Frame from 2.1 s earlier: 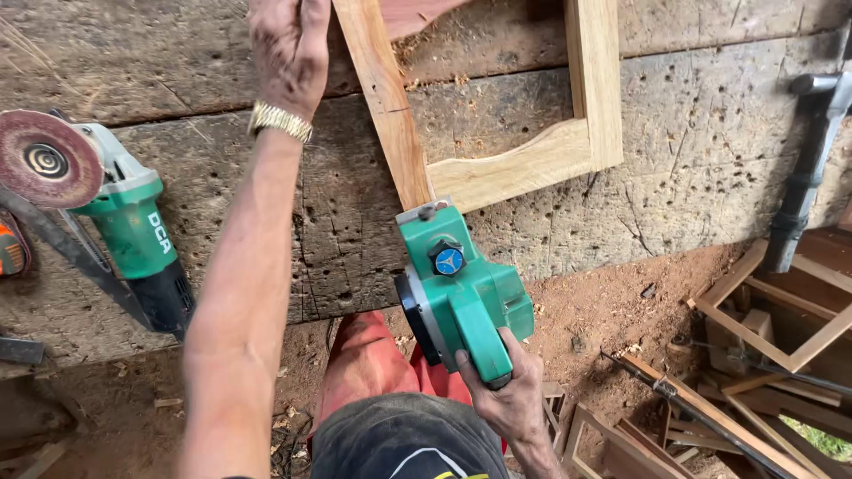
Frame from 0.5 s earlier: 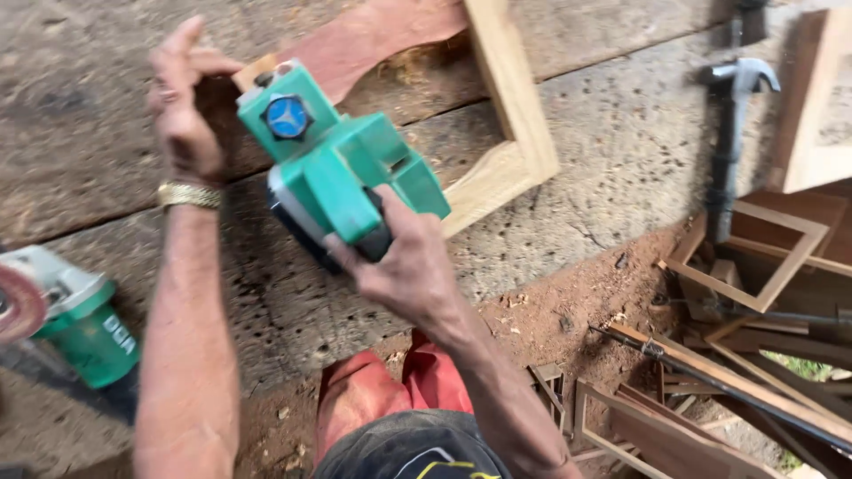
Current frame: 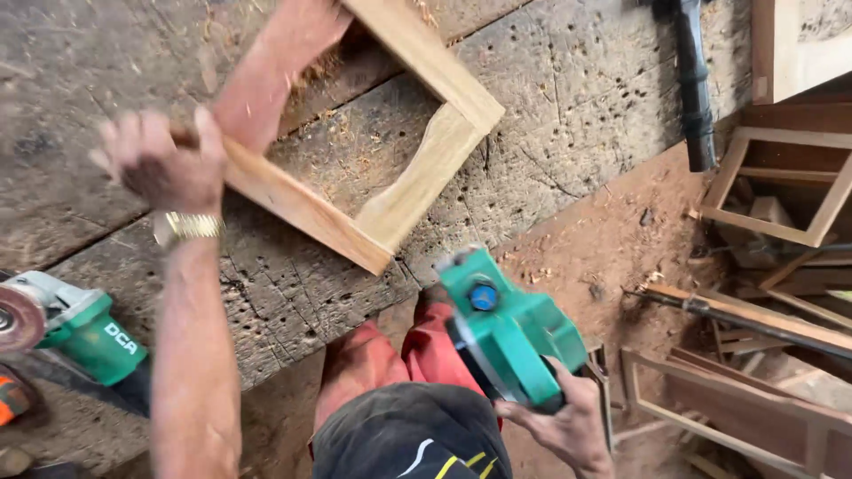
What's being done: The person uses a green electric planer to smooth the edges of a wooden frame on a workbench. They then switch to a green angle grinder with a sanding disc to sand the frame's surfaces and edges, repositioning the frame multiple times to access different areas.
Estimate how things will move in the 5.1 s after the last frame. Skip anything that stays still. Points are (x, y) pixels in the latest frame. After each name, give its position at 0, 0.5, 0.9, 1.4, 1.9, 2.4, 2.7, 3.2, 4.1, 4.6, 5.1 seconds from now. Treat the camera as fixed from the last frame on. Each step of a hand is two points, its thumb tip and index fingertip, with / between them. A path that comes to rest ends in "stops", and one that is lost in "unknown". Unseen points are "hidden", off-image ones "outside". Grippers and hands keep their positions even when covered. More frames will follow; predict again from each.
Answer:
square wooden frame with one reddish rail: (343, 120) (331, 204) (317, 193) (304, 172) (296, 161) (299, 183) (305, 195) (316, 209) (306, 203) (295, 191) (278, 178)
green electric planer: (513, 333) (509, 313) (464, 293) (447, 251) (416, 174) (368, 93) (477, 234) (502, 362) (442, 270) (417, 213) (369, 112)
left hand: (207, 132)/(189, 140) (271, 194)/(235, 175) (284, 107)/(262, 87) (274, 109)/(267, 94) (273, 110)/(268, 93) (284, 111)/(275, 98) (285, 114)/(273, 97) (280, 118)/(274, 95) (273, 116)/(271, 102) (274, 111)/(269, 99) (279, 111)/(268, 97)
right hand: (496, 410)/(524, 361) (539, 370)/(516, 356) (455, 345)/(475, 336) (444, 311)/(463, 312) (412, 237)/(434, 234) (368, 150)/(390, 133) (479, 302)/(496, 286) (503, 414)/(516, 403) (442, 324)/(459, 322) (418, 272)/(436, 267) (378, 180)/(399, 170)

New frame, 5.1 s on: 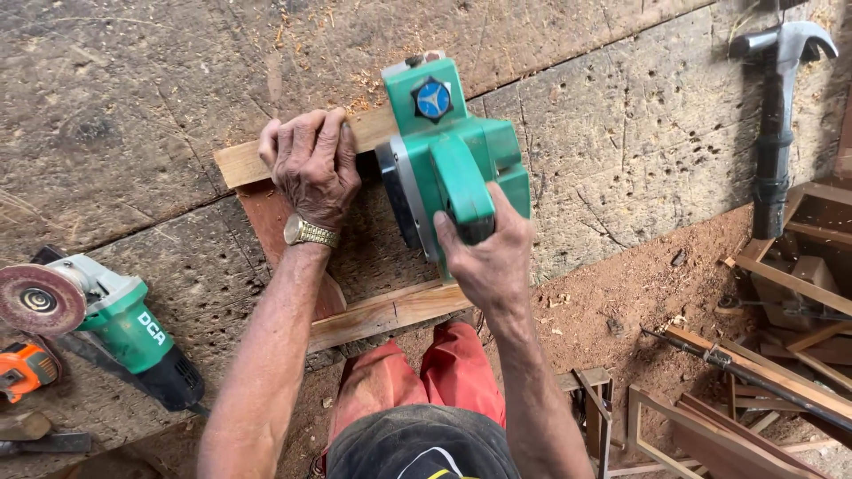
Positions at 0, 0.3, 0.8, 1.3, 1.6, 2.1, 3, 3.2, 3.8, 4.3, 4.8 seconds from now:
square wooden frame with one reddish rail: (357, 220) (353, 232) (367, 322) (319, 311) (329, 251) (318, 279) (275, 338) (284, 335) (284, 335) (325, 198) (338, 224)
green electric planer: (453, 160) (456, 131) (593, 308) (601, 172) (633, 156) outside (675, 25) stops
green angle grinder with sanding disc: (117, 327) (117, 327) (117, 327) (117, 327) (117, 327) (117, 327) (117, 327) (117, 327) (152, 319) (142, 282) (207, 364)
left hand: (347, 126)/(339, 112) (349, 122)/(340, 109) (466, 313)/(417, 272) (399, 307)/(367, 279) (359, 307)/(351, 268) (375, 303)/(367, 270) (364, 326)/(336, 290) (360, 324)/(341, 284) (202, 366)/(117, 390) (198, 344)/(146, 359) (250, 448)/(236, 415)
right hand: (438, 215)/(461, 208) (448, 182)/(474, 161) (585, 325)/(602, 309) (598, 190)/(617, 179) (642, 164)/(660, 152) outside (444, 323)/(459, 287) (412, 339)/(424, 300) (404, 343)/(427, 310) (322, 284)/(324, 245) (340, 372)/(334, 331)

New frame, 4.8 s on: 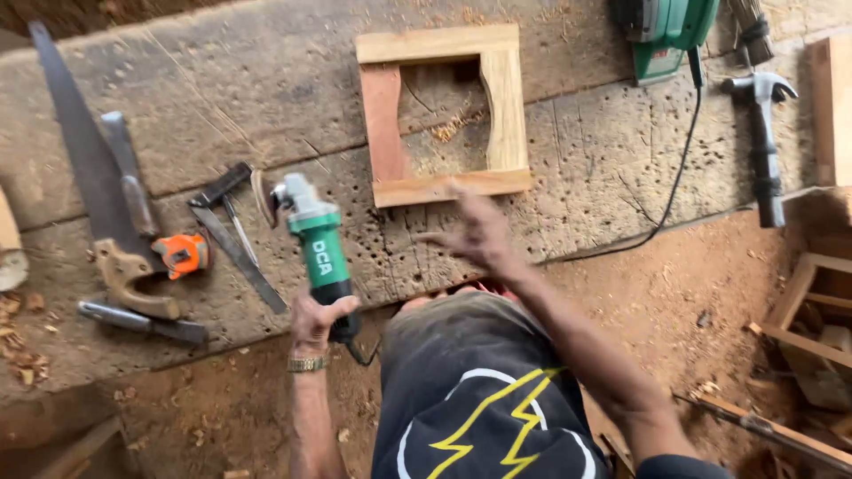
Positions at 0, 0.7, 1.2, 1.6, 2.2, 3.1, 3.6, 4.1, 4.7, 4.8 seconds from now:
green angle grinder with sanding disc: (319, 253) (600, 261) (559, 258) (548, 260) (496, 255) (424, 241) (462, 238) (517, 231) (511, 230) (491, 231)
left hand: (353, 293)/(341, 279) (506, 319)/(524, 278) (497, 316)/(508, 279) (482, 322)/(492, 289) (496, 346)/(481, 300) (476, 302)/(453, 283) (507, 306)/(482, 286) (555, 300)/(528, 276) (556, 296)/(528, 277) (541, 295)/(515, 278)
right hand: (434, 229)/(433, 199) (619, 250)/(592, 229) (567, 244)/(549, 235) (550, 248)/(535, 240) (472, 273)/(489, 252) (418, 269)/(441, 246) (452, 263)/(474, 234) (503, 253)/(526, 221) (499, 257)/(517, 222) (483, 261)/(500, 227)

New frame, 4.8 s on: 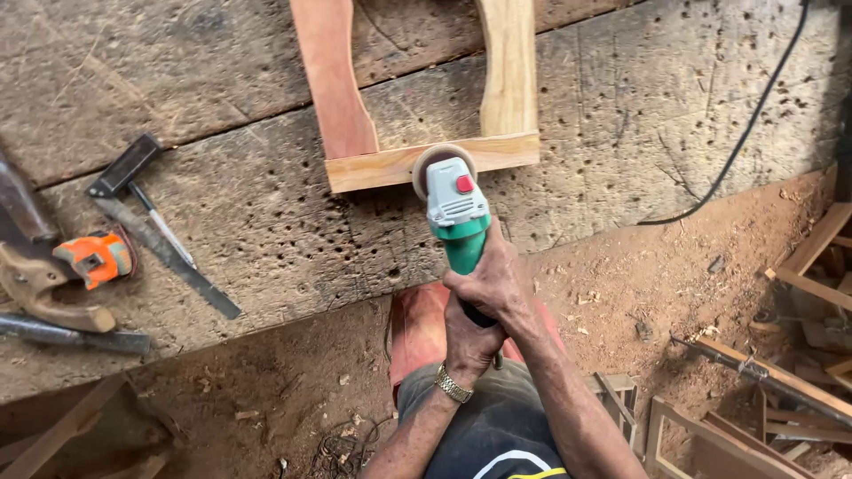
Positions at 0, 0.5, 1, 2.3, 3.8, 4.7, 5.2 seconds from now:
green angle grinder with sanding disc: (461, 233) (364, 237) (412, 229) (496, 210) (467, 211) (481, 213) (437, 221)
left hand: (518, 311)/(490, 281) (439, 304)/(413, 280) (472, 306)/(449, 284) (545, 290)/(514, 259) (525, 289)/(494, 264) (534, 292)/(507, 266) (498, 297)/(470, 268)
right hand: (450, 268)/(475, 219) (362, 275)/(385, 235) (404, 265)/(426, 224) (483, 239)/(511, 194) (462, 247)/(490, 211) (470, 245)/(499, 204) (427, 258)/(453, 219)

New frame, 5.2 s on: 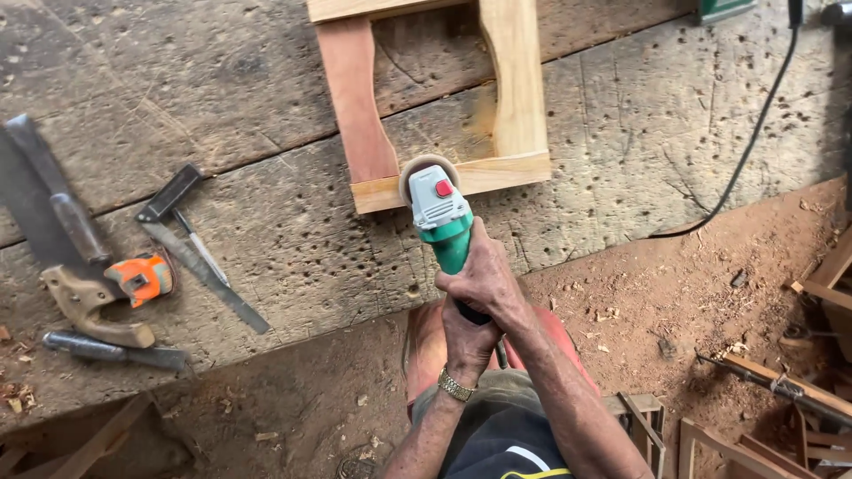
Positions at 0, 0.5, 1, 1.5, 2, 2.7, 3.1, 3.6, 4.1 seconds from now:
square wooden frame with one reddish rail: (431, 87) (431, 87) (431, 87) (431, 87) (431, 87) (431, 87) (464, 62) (405, 129) hidden
green angle grinder with sanding disc: (447, 237) (383, 250) (478, 226) (542, 216) (504, 233) (427, 274) (644, 263) (705, 272) (636, 307)
left hand: (510, 306)/(481, 281) (474, 314)/(444, 292) (540, 300)/(508, 273) (591, 293)/(556, 263) (556, 311)/(527, 282) (455, 376)/(443, 326) (544, 136)/(501, 81) (421, 227)/(438, 171) unknown
right hand: (440, 272)/(462, 234) (389, 290)/(407, 251) (474, 261)/(497, 226) (528, 249)/(557, 209) (494, 263)/(520, 225) (421, 316)/(440, 267) (585, 276)/(640, 250) (668, 290)/(734, 244) (607, 350)/(643, 297)

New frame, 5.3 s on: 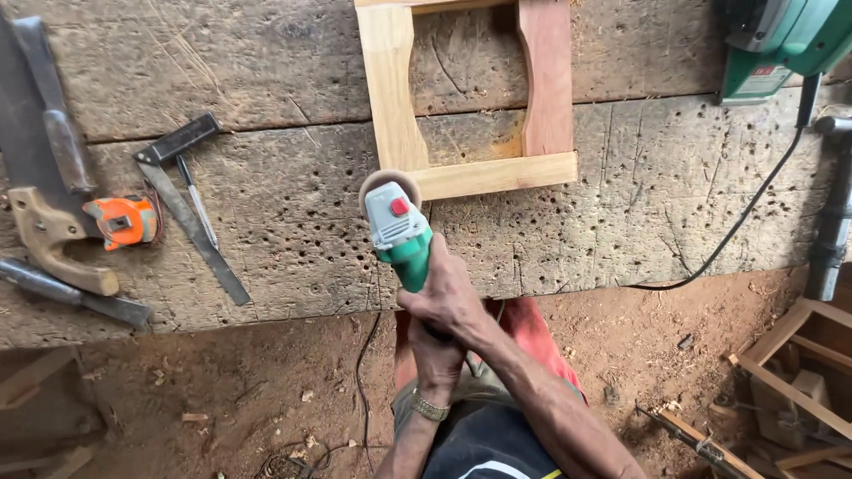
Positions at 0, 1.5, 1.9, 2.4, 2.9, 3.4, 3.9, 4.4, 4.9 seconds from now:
green angle grinder with sanding disc: (405, 250) (524, 230) (562, 225) (517, 227) (464, 233) (410, 236) (424, 234) (471, 232) (530, 224)
left hand: (471, 314)/(442, 291) (573, 313)/(540, 282) (604, 304)/(567, 266) (573, 306)/(536, 275) (526, 303)/(494, 279) (481, 303)/(455, 285) (493, 302)/(460, 279) (531, 306)/(497, 279) (582, 304)/(545, 276)
right hand: (403, 289)/(425, 250) (516, 263)/(540, 227) (547, 253)/(573, 212) (511, 258)/(535, 224) (459, 267)/(480, 229) (406, 273)/(429, 235) (421, 270)/(442, 232) (465, 265)/(487, 227) (523, 256)/(546, 223)

